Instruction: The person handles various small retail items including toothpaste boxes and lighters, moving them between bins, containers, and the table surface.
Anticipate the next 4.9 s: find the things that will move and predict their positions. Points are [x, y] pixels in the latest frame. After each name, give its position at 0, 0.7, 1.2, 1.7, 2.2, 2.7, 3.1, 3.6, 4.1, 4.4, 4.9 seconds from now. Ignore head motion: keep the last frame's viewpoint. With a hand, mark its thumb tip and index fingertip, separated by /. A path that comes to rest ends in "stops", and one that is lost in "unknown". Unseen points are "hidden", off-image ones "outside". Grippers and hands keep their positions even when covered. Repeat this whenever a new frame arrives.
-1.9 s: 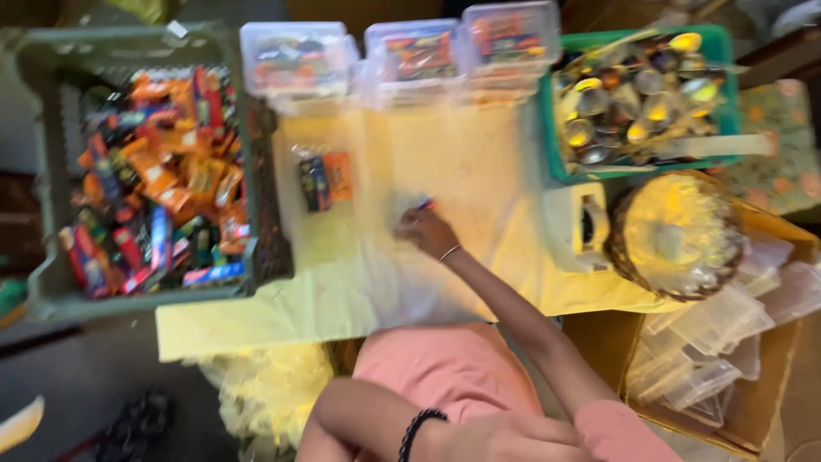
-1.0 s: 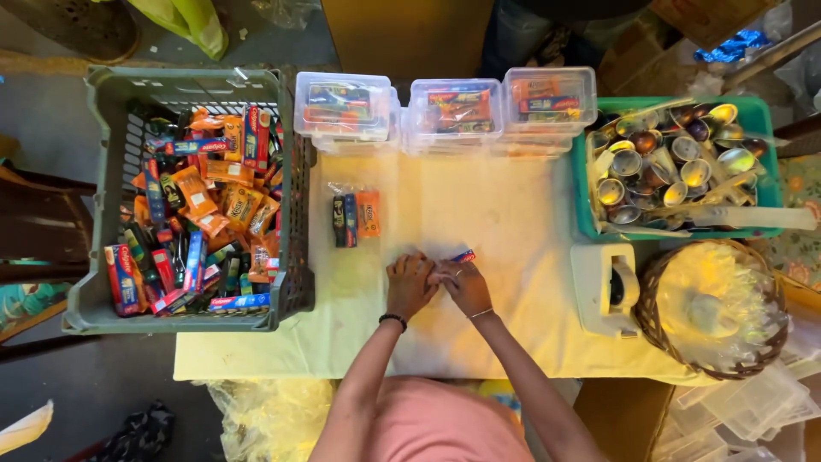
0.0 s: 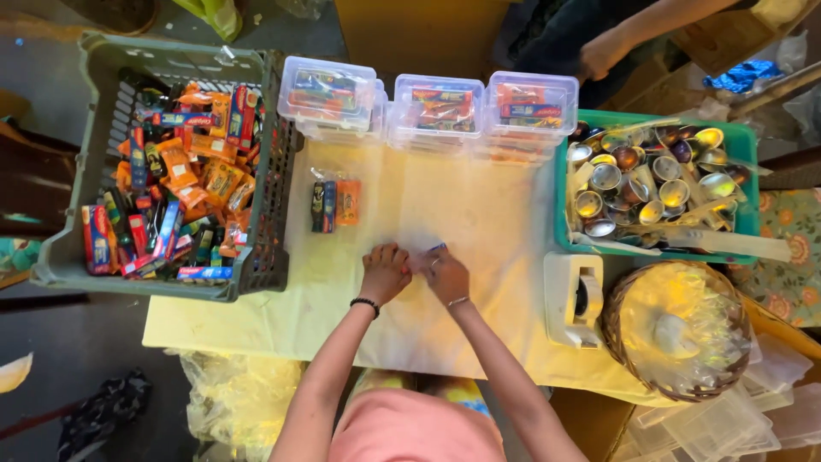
small blue and red toothpaste box: [426, 255] [434, 252] [436, 248] [431, 257] [432, 249] [429, 256] [430, 258] [429, 274] [439, 261] [447, 265] [438, 262]
small pinkish-brown cloth: [422, 263] [440, 255] [437, 259] [428, 268] [427, 264] [415, 278] [418, 275] [478, 261] [460, 259] stops
left hand: [408, 273]/[406, 256] [410, 264]/[412, 261] [414, 262]/[409, 252] [411, 279]/[405, 263] [412, 261]/[412, 261] [409, 275]/[410, 260] [411, 276]/[412, 260] [431, 290]/[435, 277] [435, 265]/[444, 265] [446, 263]/[451, 258] [439, 262]/[441, 254]
right hand: [425, 264]/[424, 256] [438, 257]/[438, 253] [437, 263]/[434, 254] [427, 269]/[426, 264] [430, 261]/[428, 255] [422, 275]/[421, 269] [424, 275]/[425, 267] [495, 254]/[477, 241] [479, 249]/[464, 234] [477, 251]/[458, 240] [475, 252]/[460, 247]

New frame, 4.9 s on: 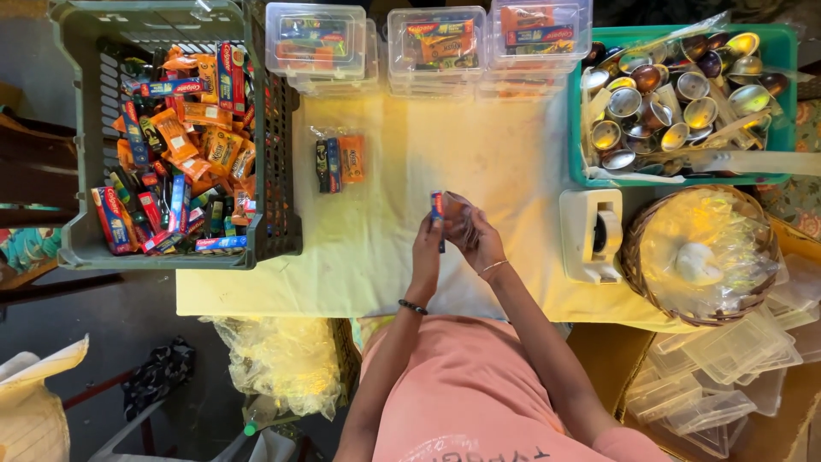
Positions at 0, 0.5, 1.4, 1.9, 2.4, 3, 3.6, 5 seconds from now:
small blue and red toothpaste box: [437, 219] [441, 235] [447, 223] [446, 224] [449, 225] [459, 253] [444, 240] [473, 264]
small pinkish-brown cloth: [458, 219] [443, 216] [451, 217] [446, 216] [449, 238] [456, 231] [481, 205] [468, 219]
left hand: [437, 219]/[440, 211] [444, 235]/[447, 229] [444, 227]/[440, 208] [441, 227]/[440, 215] [438, 230]/[445, 221] [451, 241]/[458, 235] [436, 238]/[442, 223] [467, 255]/[477, 244]
right hand: [474, 207]/[458, 202] [453, 200]/[456, 185] [462, 210]/[439, 203] [454, 206]/[435, 206] [458, 225]/[443, 226] [467, 216]/[455, 210] [468, 205]/[478, 190] [470, 206]/[470, 187]

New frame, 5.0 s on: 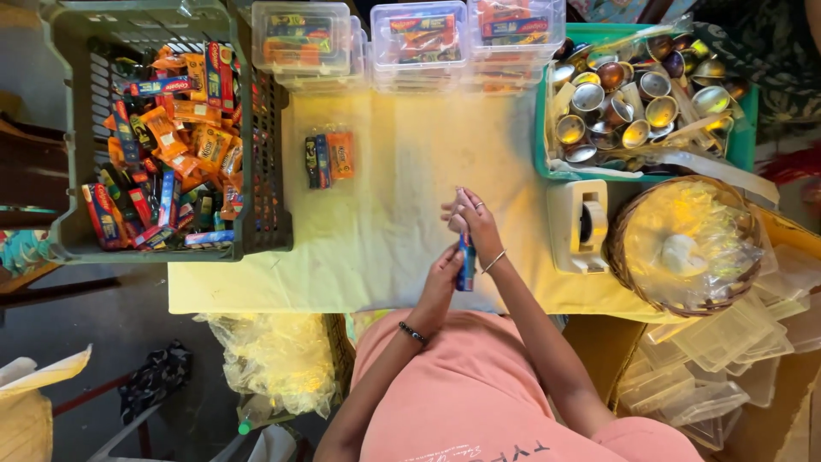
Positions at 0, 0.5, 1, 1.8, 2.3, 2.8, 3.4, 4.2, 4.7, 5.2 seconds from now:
small blue and red toothpaste box: [466, 261] [437, 235] [445, 263] [433, 259] [470, 245] [459, 221] [430, 228] [419, 227] [423, 256] [440, 261]
small pinkish-brown cloth: [459, 217] [442, 239] [444, 221] [445, 220] [475, 213] [461, 219] [442, 243] [436, 212] [432, 193] [427, 218]
left hand: [459, 252]/[469, 241] [430, 237]/[432, 220] [440, 244]/[451, 238] [430, 244]/[445, 245] [471, 269]/[472, 244] [459, 255]/[446, 238] [432, 235]/[435, 213] [417, 230]/[426, 226] [411, 246]/[425, 254] [426, 252]/[437, 246]
right hand: [461, 204]/[460, 185] [448, 226]/[445, 208] [443, 211]/[462, 180] [445, 216]/[442, 204] [479, 204]/[474, 205] [460, 212]/[445, 223] [446, 225]/[436, 236] [418, 239]/[418, 212] [435, 170]/[423, 177] [425, 208]/[418, 195]

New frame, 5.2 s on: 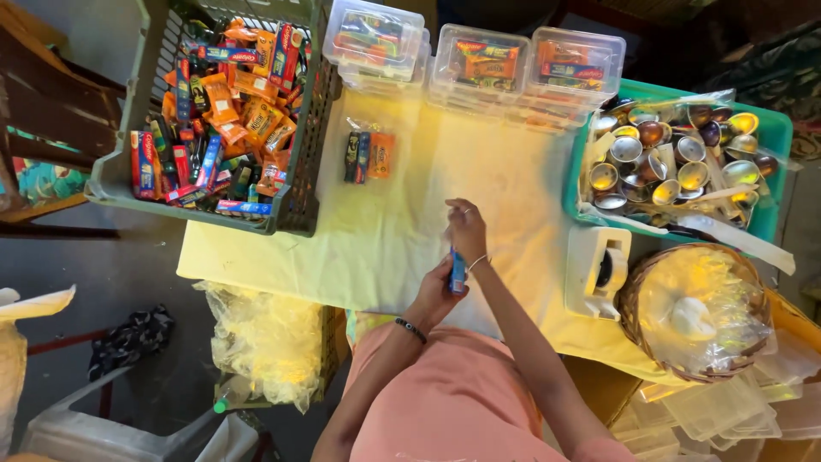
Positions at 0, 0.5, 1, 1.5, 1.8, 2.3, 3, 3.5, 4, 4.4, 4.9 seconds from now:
small blue and red toothpaste box: [458, 268] [467, 214] [452, 233] [469, 268] [455, 238] [459, 264] [463, 267] [437, 229] [451, 277] [447, 235] [444, 281]
small pinkish-brown cloth: [453, 226] [455, 236] [458, 246] [476, 229] [457, 227] [453, 223] [459, 214] [446, 249] [456, 229] [451, 238] [445, 250]
left hand: [446, 257]/[458, 253] [454, 216]/[459, 200] [444, 217]/[456, 219] [465, 240]/[479, 241] [447, 223]/[450, 217] [453, 239]/[466, 239] [454, 237]/[465, 229] [430, 210]/[437, 203] [450, 242]/[465, 242] [437, 231]/[453, 225] [443, 242]/[459, 238]
right hand: [453, 215]/[448, 203] [465, 229]/[461, 214] [464, 255]/[464, 225] [476, 215]/[495, 195] [470, 241]/[460, 228] [458, 217]/[470, 187] [464, 202]/[474, 174] [453, 251]/[459, 228] [454, 226]/[483, 198] [432, 271]/[428, 233] [447, 252]/[452, 224]

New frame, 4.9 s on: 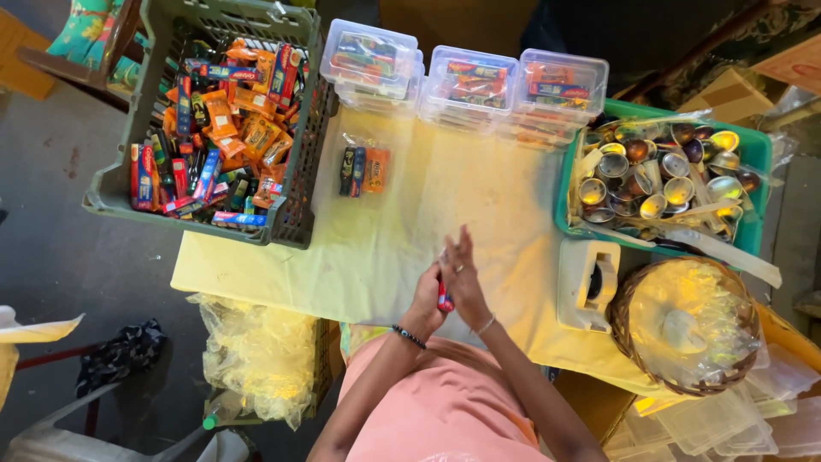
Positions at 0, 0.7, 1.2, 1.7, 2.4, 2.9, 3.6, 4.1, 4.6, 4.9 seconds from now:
small blue and red toothpaste box: [444, 290] [468, 287] [473, 281] [485, 273] [473, 274] [472, 250] [450, 237] [457, 237] [450, 237] [451, 231]
small pinkish-brown cloth: [445, 259] [467, 271] [483, 253] [507, 249] [479, 253] [479, 243] [466, 230] [485, 224] [467, 228] [465, 223]
left hand: [443, 251]/[459, 247] [467, 263]/[474, 269] [475, 285]/[477, 295] [477, 260]/[487, 283] [475, 293]/[464, 272] [471, 269]/[468, 259] [444, 242]/[445, 241] [440, 243]/[443, 240] [440, 240]/[444, 240] [443, 236]/[443, 239]
right hand: [447, 262]/[451, 234] [472, 247]/[461, 262] [484, 243]/[475, 263] [516, 235]/[501, 233] [500, 240]/[496, 218] [474, 239]/[470, 240] [464, 243]/[454, 223] [468, 236]/[463, 230] [459, 240]/[453, 229] [452, 235]/[451, 237]

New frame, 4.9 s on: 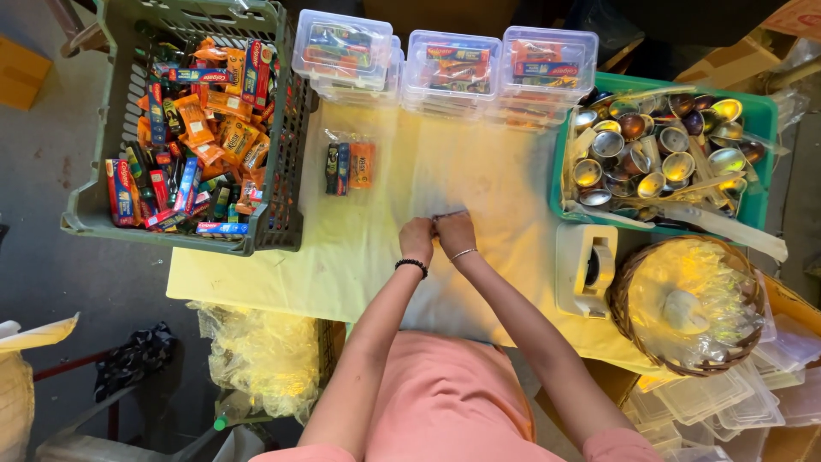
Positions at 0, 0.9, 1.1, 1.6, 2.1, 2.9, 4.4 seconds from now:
small pinkish-brown cloth: [452, 216] [465, 222] [463, 223] [465, 225] [461, 224] [435, 234] [454, 231]

